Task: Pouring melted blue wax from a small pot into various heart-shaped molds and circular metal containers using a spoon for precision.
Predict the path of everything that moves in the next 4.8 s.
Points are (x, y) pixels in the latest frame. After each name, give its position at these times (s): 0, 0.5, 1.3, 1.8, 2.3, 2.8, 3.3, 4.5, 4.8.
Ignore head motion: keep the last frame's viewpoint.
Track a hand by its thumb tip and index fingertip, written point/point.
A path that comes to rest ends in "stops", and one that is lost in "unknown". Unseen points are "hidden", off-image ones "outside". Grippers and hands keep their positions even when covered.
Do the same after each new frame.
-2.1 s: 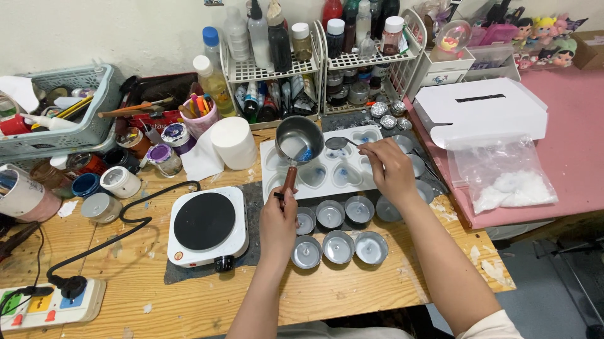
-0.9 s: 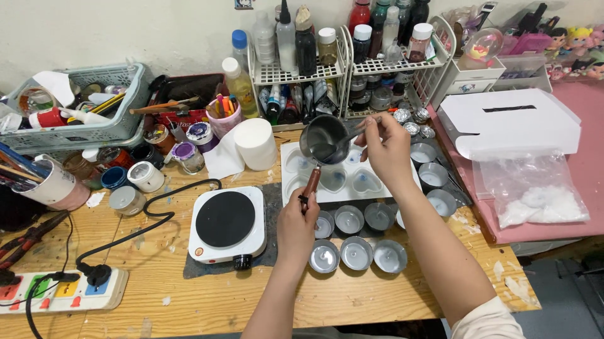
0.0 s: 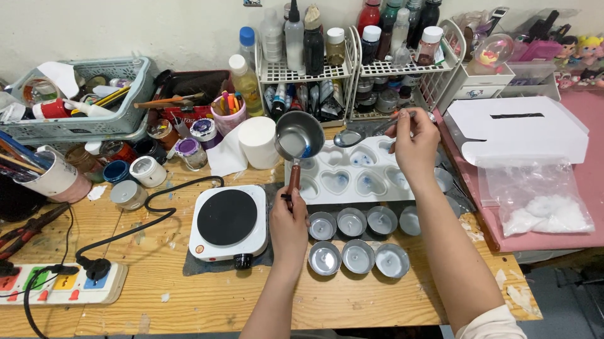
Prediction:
small metal pot with wooden handle: (299, 140) (301, 141) (301, 141) (302, 141) (302, 141) (302, 141) (305, 142) (336, 143) (323, 142)
metal spoon: (372, 132) (356, 133) (350, 139) (341, 147) (339, 148) (341, 149) (370, 115) (361, 136) (366, 132)
left hand: (299, 191)/(302, 191) (299, 190)/(302, 190) (300, 191)/(304, 190) (300, 191)/(303, 189) (301, 190)/(303, 190) (301, 191)/(304, 189) (303, 190)/(304, 190) (313, 196)/(313, 190) (306, 192)/(310, 189)
right hand: (403, 112)/(395, 117) (372, 125)/(369, 124) (358, 141)/(356, 136) (352, 154)/(346, 146) (352, 155)/(344, 147) (350, 151)/(347, 146) (389, 117)/(385, 115) (393, 114)/(384, 123) (407, 108)/(396, 116)

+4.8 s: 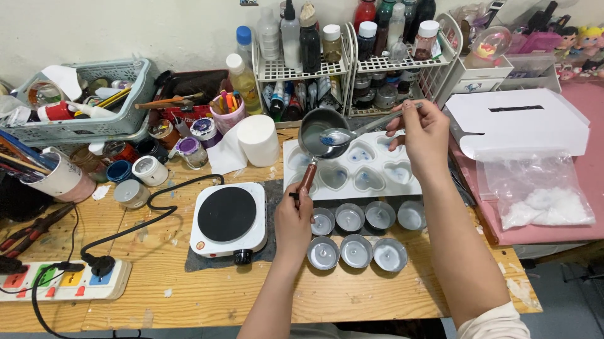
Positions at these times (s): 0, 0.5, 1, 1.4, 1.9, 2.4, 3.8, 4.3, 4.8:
small metal pot with wooden handle: (323, 138) (277, 126) (271, 124) (273, 125) (274, 126) (273, 125) (280, 128) (334, 136) (340, 138)
metal spoon: (366, 128) (354, 145) (325, 157) (321, 157) (322, 160) (310, 165) (351, 141) (356, 128) (364, 133)
left hand: (307, 189)/(311, 186) (276, 187)/(288, 180) (271, 187)/(284, 179) (273, 187)/(286, 179) (273, 187)/(286, 180) (273, 187)/(286, 180) (280, 187)/(290, 181) (313, 193)/(315, 186) (315, 196)/(320, 188)
right hand: (407, 102)/(396, 111) (386, 114)/(379, 124) (342, 138)/(339, 144) (337, 143)/(334, 146) (336, 151)/(331, 147) (321, 167)/(319, 162) (375, 123)/(370, 126) (368, 134)/(368, 127) (393, 111)/(386, 119)

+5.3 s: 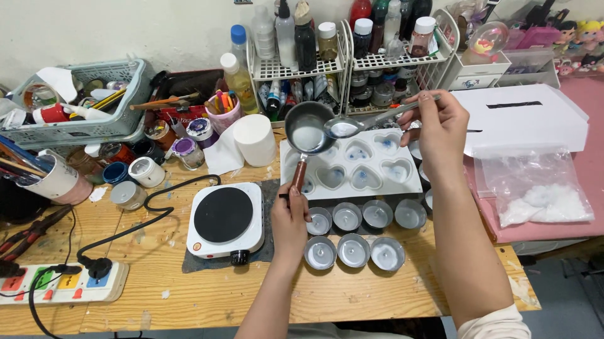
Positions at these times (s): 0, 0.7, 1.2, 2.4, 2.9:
small metal pot with wooden handle: (310, 132) (276, 124) (277, 123) (334, 133) (351, 136)
metal spoon: (373, 121) (330, 135) (307, 143) (376, 109) (382, 128)
left hand: (297, 188)/(306, 183) (280, 188)/(289, 180) (280, 187)/(290, 179) (309, 191)/(314, 183) (321, 194)/(322, 186)
right hand: (424, 92)/(410, 101) (353, 123)/(345, 125) (321, 148)/(315, 141) (422, 98)/(415, 99) (392, 123)/(393, 118)

